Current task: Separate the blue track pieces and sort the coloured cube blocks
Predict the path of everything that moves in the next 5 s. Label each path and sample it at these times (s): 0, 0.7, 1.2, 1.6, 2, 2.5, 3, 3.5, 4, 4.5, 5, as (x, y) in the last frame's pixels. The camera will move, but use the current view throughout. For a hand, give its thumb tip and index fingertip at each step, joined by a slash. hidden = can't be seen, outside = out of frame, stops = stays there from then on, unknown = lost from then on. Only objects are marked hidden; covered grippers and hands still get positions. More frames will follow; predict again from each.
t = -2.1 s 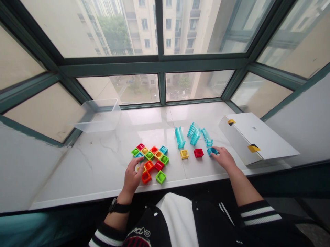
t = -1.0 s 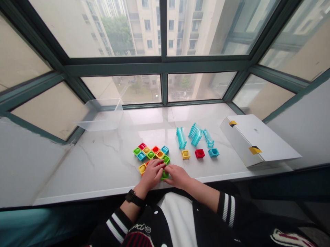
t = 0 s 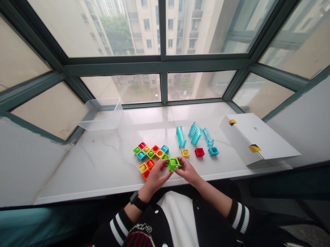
green cube block: (173, 164) (176, 165) (192, 167) stops
red cube block: (161, 165) (161, 165) (161, 165) (161, 165) (161, 165) (161, 165) (160, 166) (159, 166) (155, 163) (155, 160) (154, 160)
green cube block: (166, 157) (166, 157) (166, 157) (166, 157) (166, 157) (166, 157) (165, 160) (166, 161) (166, 163) (161, 169) (161, 168)
left hand: (172, 171)/(170, 161) (174, 173)/(170, 160) (160, 164)/(156, 153) (154, 162)/(150, 152) (155, 163)/(151, 153) (157, 166)/(156, 160) (161, 168)/(160, 162) (159, 167)/(157, 162) (152, 163)/(154, 158) (153, 161)/(152, 156) (151, 161)/(151, 155)
right hand: (174, 170)/(175, 161) (174, 171)/(175, 158) (191, 172)/(190, 162) (189, 169)/(187, 163) (188, 170)/(185, 164) (188, 165)/(185, 159) (168, 174)/(164, 163) (168, 175)/(165, 164) (168, 175)/(165, 166) (165, 184)/(162, 178) (165, 183)/(160, 178)

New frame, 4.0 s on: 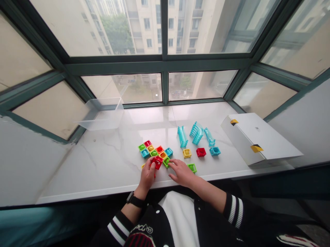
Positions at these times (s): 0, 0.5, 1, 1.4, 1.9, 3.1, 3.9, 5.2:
red cube block: (157, 163) (157, 160) (156, 159) (164, 161) (172, 164) (205, 149) stops
green cube block: (167, 163) (163, 169) (162, 168) (166, 172) stops
left hand: (153, 163)/(156, 158) (155, 161)/(153, 156) (153, 161)/(152, 155) (161, 163)/(159, 154) (171, 168)/(169, 158) (166, 167)/(165, 159) (166, 167)/(167, 162) (164, 169)/(163, 171)
right hand: (170, 175)/(166, 166) (167, 183)/(163, 178) (167, 183)/(162, 178) (171, 168)/(168, 156) (172, 170)/(171, 160) (203, 152)/(205, 142) (200, 154)/(204, 144) (204, 153)/(209, 140)

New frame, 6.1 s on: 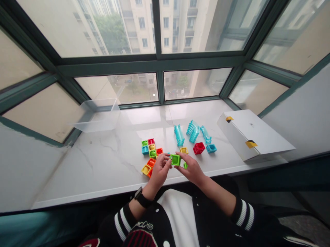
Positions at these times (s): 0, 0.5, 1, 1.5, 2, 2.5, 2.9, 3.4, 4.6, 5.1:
green cube block: (175, 160) (178, 160) (196, 158) (190, 163) stops
left hand: (171, 160)/(170, 162) (176, 166)/(173, 157) (189, 174)/(187, 161) stops
right hand: (176, 166)/(176, 153) (178, 166)/(177, 153) (197, 163)/(197, 155) (194, 168)/(190, 159) stops

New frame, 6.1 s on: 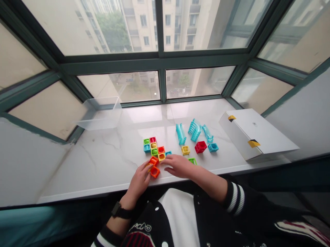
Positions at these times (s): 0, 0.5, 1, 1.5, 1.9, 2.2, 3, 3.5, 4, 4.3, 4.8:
orange cube block: (155, 172) (158, 171) (163, 162) (168, 161) (169, 161) (172, 159) (191, 151) (210, 159) (205, 161) stops
left hand: (150, 171)/(154, 164) (152, 170)/(156, 166) (153, 169)/(155, 162) (167, 164)/(167, 155) (170, 167)/(165, 156) (170, 167)/(167, 157) (170, 166)/(168, 154) (158, 162)/(158, 155) (156, 162)/(157, 158) (156, 162)/(157, 158) (155, 164)/(153, 157)
right hand: (165, 170)/(160, 166) (164, 179)/(159, 173) (169, 165)/(167, 164) (175, 163)/(172, 162) (171, 168)/(168, 156) (174, 164)/(171, 152) (190, 158)/(192, 140) (209, 164)/(210, 153) (204, 165)/(204, 156) (204, 166)/(204, 156) (205, 166)/(206, 154)

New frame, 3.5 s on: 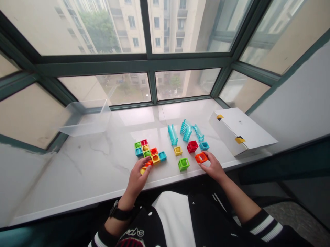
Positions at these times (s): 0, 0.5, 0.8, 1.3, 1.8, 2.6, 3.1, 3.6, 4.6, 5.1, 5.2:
yellow cube block: (143, 170) (143, 170) (143, 170) (143, 171) (144, 171) (145, 163) (159, 164) (166, 159) (171, 157) (184, 140) (185, 141)
left hand: (150, 165)/(150, 158) (149, 166)/(149, 161) (148, 166)/(149, 161) (147, 167)/(146, 161) (147, 171)/(146, 163) (143, 160)/(141, 155) (156, 161)/(156, 155) (166, 164)/(162, 153) (170, 164)/(164, 151) (176, 152)/(172, 142) (176, 153)/(174, 144)
right hand: (201, 163)/(201, 152) (197, 165)/(196, 155) (197, 165)/(196, 156) (198, 166)/(198, 154) (199, 159)/(199, 151) (191, 156)/(189, 149) (164, 170)/(161, 157) (170, 165)/(167, 153) (176, 159)/(172, 152) (187, 145)/(185, 137) (190, 145)/(186, 137)

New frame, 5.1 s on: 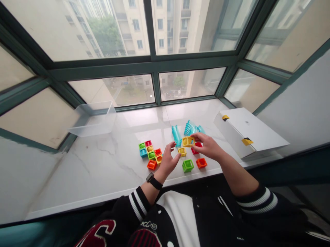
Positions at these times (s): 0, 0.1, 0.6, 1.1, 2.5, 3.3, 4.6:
yellow cube block: (188, 141) (189, 142) (183, 148) stops
left hand: (180, 153)/(176, 143) (180, 154)/(178, 145) (182, 156)/(180, 150) (181, 155)/(179, 149) (184, 155)/(179, 150) (166, 145)/(165, 140) (155, 167)/(153, 159)
right hand: (191, 146)/(189, 138) (194, 146)/(190, 138) (187, 150)/(184, 145) (186, 150)/(183, 146) (185, 151)/(182, 146) (186, 151)/(182, 146) (190, 152)/(184, 149)

